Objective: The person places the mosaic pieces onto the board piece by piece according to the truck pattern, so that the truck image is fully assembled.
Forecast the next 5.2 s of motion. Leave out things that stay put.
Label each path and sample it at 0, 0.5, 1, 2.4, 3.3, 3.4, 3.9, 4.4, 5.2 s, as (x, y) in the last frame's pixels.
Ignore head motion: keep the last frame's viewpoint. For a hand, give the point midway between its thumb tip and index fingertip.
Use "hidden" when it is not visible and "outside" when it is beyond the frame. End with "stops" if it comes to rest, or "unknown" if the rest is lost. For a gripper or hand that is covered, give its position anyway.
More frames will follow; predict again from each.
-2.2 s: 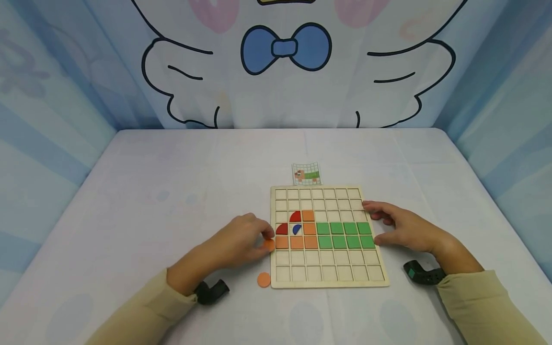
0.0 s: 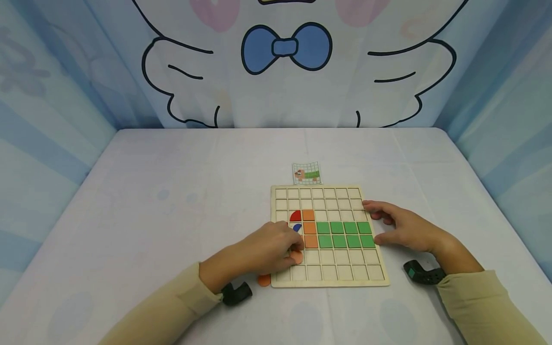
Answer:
orange round mosaic piece: (264, 280) (264, 280) (264, 280) (264, 280) (264, 275) (264, 273) (265, 264) (265, 262) (268, 249)
left hand: (300, 255) (300, 254) (301, 255) (274, 256) (271, 260) (271, 259) (271, 262) (270, 261) (274, 248)

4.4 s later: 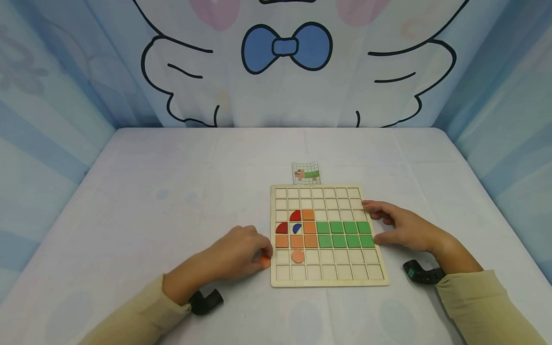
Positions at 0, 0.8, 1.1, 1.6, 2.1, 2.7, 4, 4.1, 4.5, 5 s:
orange round mosaic piece: (265, 262) (268, 248) (275, 247) (284, 242) (298, 241) (320, 242) (347, 251) (348, 251) (354, 253) (356, 255)
left hand: (270, 261) (273, 248) (280, 247) (294, 242) (307, 239) (325, 239) (351, 249) (351, 249) (357, 251) (361, 254)

